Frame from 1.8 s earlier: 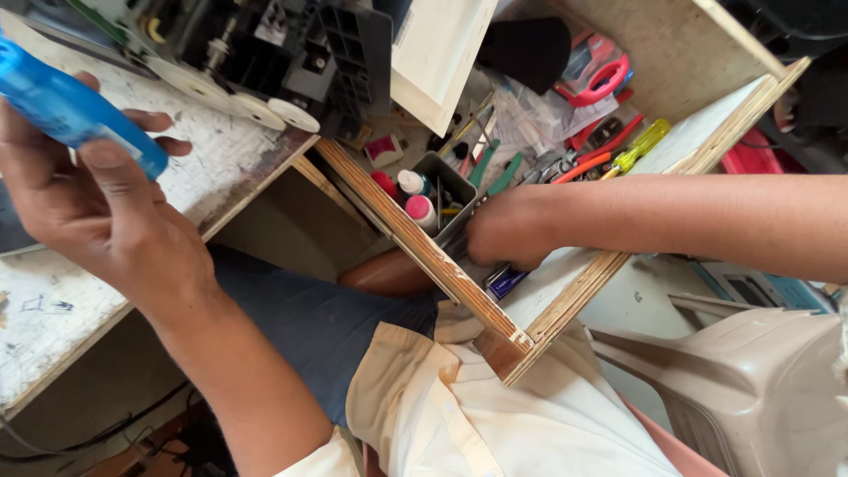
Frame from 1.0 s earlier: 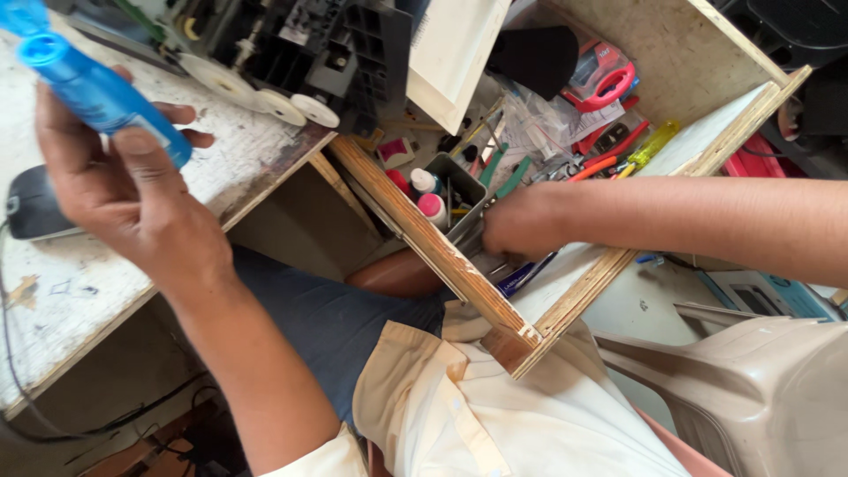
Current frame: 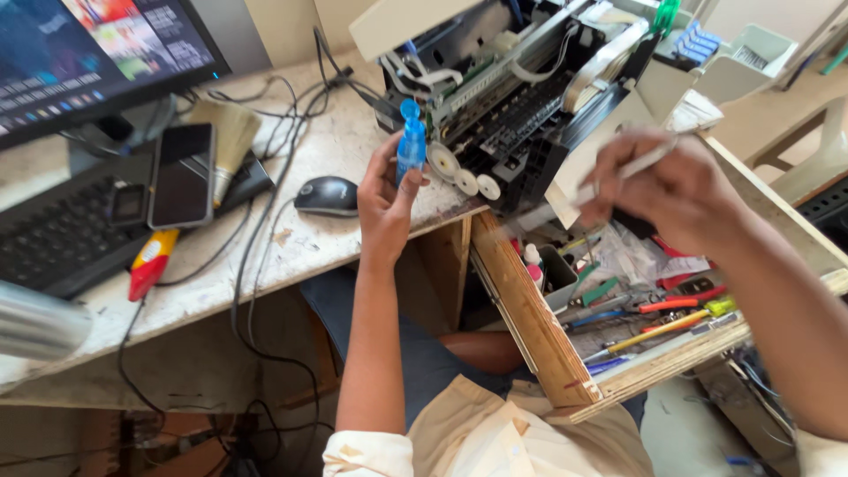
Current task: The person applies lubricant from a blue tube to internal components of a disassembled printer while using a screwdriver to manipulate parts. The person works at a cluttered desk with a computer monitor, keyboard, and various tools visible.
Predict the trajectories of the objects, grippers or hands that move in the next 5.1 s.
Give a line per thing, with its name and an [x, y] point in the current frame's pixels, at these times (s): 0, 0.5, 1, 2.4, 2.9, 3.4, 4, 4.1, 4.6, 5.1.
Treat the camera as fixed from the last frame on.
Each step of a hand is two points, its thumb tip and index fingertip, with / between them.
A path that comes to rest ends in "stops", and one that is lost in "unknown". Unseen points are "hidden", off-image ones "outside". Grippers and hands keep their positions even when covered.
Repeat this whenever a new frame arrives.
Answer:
small blue flip-cap bottle: [412, 148] [402, 155] [411, 152] [430, 100] [432, 99] [429, 106] [359, 127] [368, 131] stops
long thin metal screwdriver shaft: [596, 186] [527, 117] [586, 61] [542, 75] [541, 75] [545, 74] [537, 90] stops
left hand: [421, 167]/[406, 134] [412, 175]/[398, 140] [423, 167]/[407, 130] [422, 119]/[434, 76] [423, 119]/[438, 75] [432, 120]/[425, 82] [376, 142]/[351, 122] [385, 143]/[359, 124] [390, 142]/[366, 122] [390, 142]/[367, 122]
right hand: [606, 180]/[597, 183] [569, 100]/[557, 101] [644, 17]/[622, 37] [591, 44]/[568, 72] [590, 45]/[567, 72] [593, 44]/[575, 69] [574, 50]/[561, 70] [567, 53]/[556, 69] [557, 60]/[551, 73] [555, 61]/[549, 73]

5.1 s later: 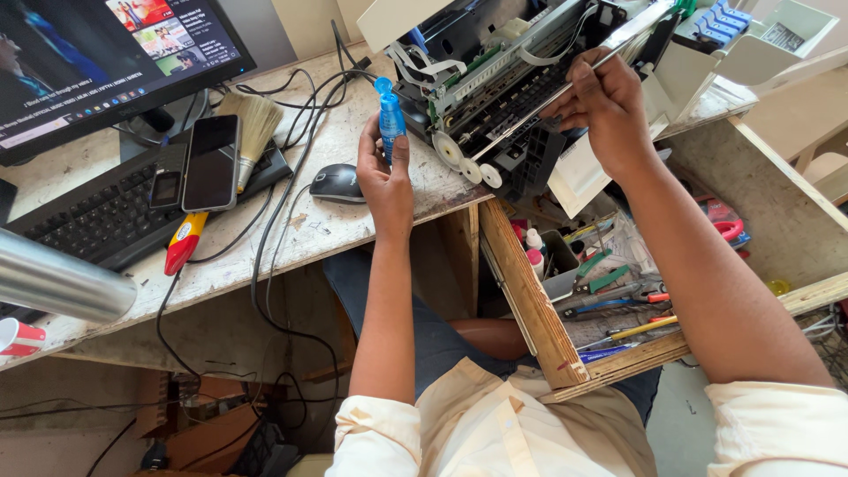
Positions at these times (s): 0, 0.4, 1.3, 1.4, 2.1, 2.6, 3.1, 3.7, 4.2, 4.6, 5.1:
small blue flip-cap bottle: [391, 122] [391, 122] [392, 122] [391, 123] [394, 122] [401, 126] [434, 139] [442, 137] [447, 116] stops
left hand: [405, 135]/[385, 112] [405, 135]/[383, 111] [407, 135]/[385, 112] [406, 135]/[385, 112] [408, 135]/[386, 112] [416, 138]/[393, 109] [448, 151]/[427, 125] [449, 148]/[435, 121] [442, 131]/[448, 96] [442, 129]/[448, 92] [447, 125]/[452, 89]
right hand: [581, 65]/[574, 76] [580, 65]/[574, 77] [582, 65]/[575, 77] [583, 66]/[575, 78] [587, 65]/[577, 79] [591, 60]/[581, 74] [609, 48]/[589, 72] [609, 51]/[593, 72] [613, 51]/[599, 77] stops

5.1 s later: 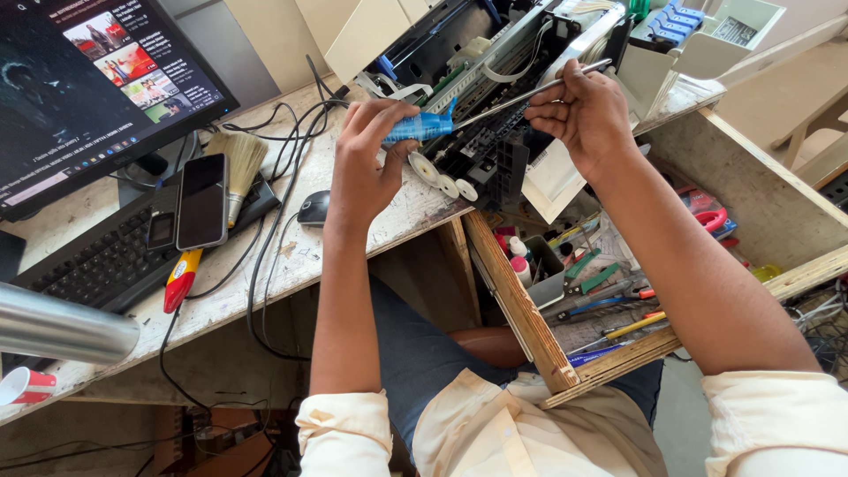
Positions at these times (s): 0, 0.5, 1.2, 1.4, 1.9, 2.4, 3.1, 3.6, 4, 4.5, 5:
small blue flip-cap bottle: [416, 129] [378, 128] [356, 139] [356, 142] [360, 141] [362, 143] stops
left hand: [417, 142]/[416, 108] [375, 144]/[371, 121] [354, 152]/[360, 136] [353, 154]/[365, 142] [358, 153]/[366, 139] [359, 156]/[364, 140] stops
right hand: [576, 60]/[560, 84] [571, 58]/[559, 84] [545, 76]/[539, 91] [544, 75]/[538, 90] [546, 74]/[540, 87] [544, 73]/[537, 87] [561, 58]/[556, 78] [559, 59]/[553, 81] [560, 61]/[552, 80] [562, 62]/[555, 80] [556, 66]/[554, 83]

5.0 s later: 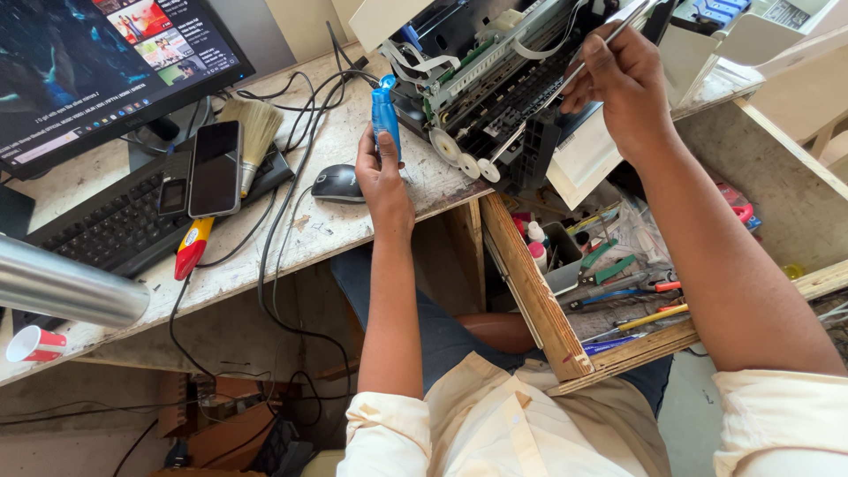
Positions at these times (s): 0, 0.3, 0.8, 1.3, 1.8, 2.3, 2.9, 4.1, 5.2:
small blue flip-cap bottle: [384, 121] [385, 120] [385, 120] [386, 120] [387, 120] [404, 120] [422, 115] [432, 106] [377, 117]
long thin metal screwdriver shaft: [570, 81] [569, 79] [569, 83] [572, 83] [566, 87] [555, 78] [550, 71] [556, 70] [537, 84]
left hand: [384, 133]/[381, 120] [384, 132]/[382, 118] [384, 133]/[382, 118] [386, 132]/[383, 119] [385, 134]/[384, 118] [415, 138]/[396, 115] [427, 129]/[411, 93] [432, 125]/[437, 81] [384, 128]/[377, 114]
right hand: [593, 43]/[588, 62] [590, 44]/[587, 59] [591, 40]/[592, 62] [597, 38]/[591, 54] [586, 43]/[583, 64] [594, 41]/[588, 56] [593, 41]/[594, 45] [597, 40]/[594, 48] [564, 59]/[574, 58]

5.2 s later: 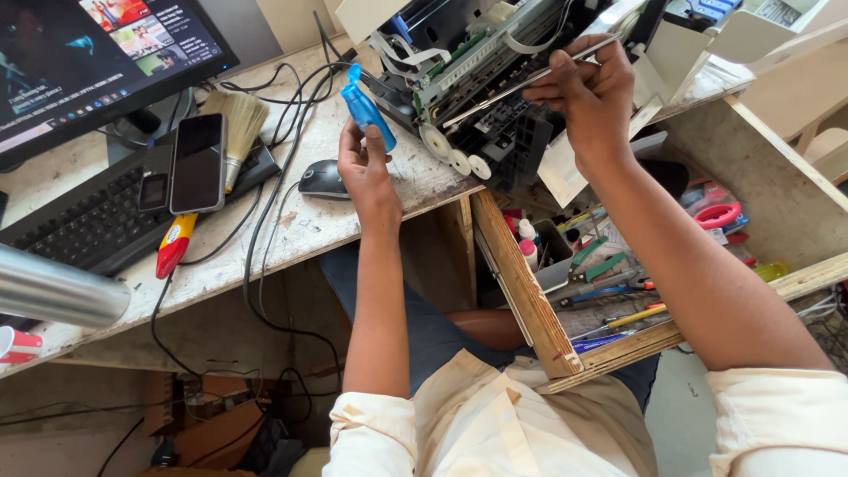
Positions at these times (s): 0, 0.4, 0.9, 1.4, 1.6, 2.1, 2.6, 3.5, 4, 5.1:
small blue flip-cap bottle: [367, 114] [369, 115] [370, 116] [371, 115] [370, 114] [372, 114] [373, 114] [385, 116] [414, 110] [429, 97]
long thin metal screwdriver shaft: [530, 82] [525, 84] [523, 85] [524, 83] [524, 83] [523, 84] [523, 84] [540, 72] [547, 64] [554, 63]
left hand: [374, 126]/[367, 111] [378, 129]/[368, 111] [378, 127]/[370, 110] [378, 127]/[368, 110] [379, 128]/[366, 110] [380, 128]/[369, 109] [380, 129]/[369, 109] [395, 128]/[377, 110] [409, 126]/[402, 90] [410, 110]/[425, 75]
right hand: [558, 57]/[568, 56] [552, 59]/[564, 58] [550, 61]/[561, 61] [550, 58]/[563, 57] [552, 58]/[564, 56] [549, 60]/[563, 60] [549, 58]/[561, 57] [573, 42]/[581, 46] [588, 32]/[592, 38] [591, 31]/[596, 40]

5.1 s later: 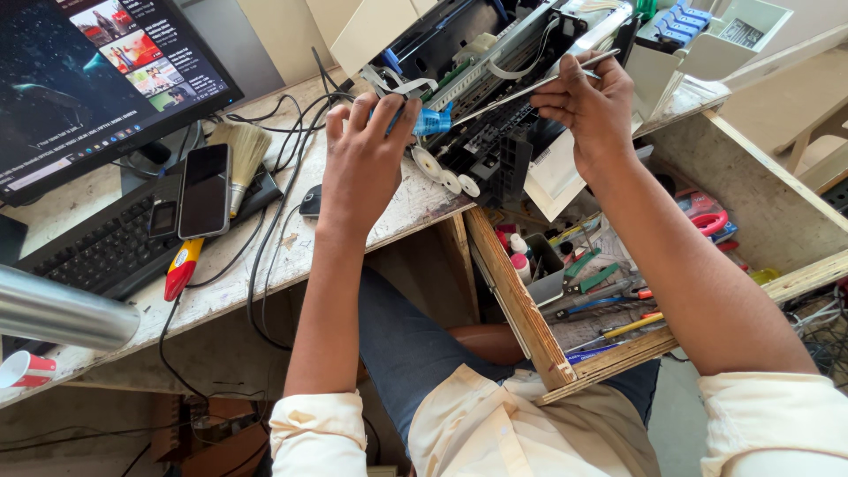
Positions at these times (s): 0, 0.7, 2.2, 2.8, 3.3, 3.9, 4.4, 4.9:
small blue flip-cap bottle: [419, 122] [381, 128] [358, 140] stops
long thin metal screwdriver shaft: [535, 87] [534, 92] [513, 102] [514, 102] [551, 74] [609, 45] [606, 48] [558, 73]
left hand: [401, 134]/[414, 102] [388, 140]/[373, 115] [361, 149]/[357, 134] stops
right hand: [567, 58]/[573, 66] [557, 67]/[567, 68] [533, 81]/[547, 71] [532, 81]/[546, 71] [573, 53]/[583, 49] [648, 15]/[651, 27] [638, 23]/[644, 28] [584, 46]/[591, 50]

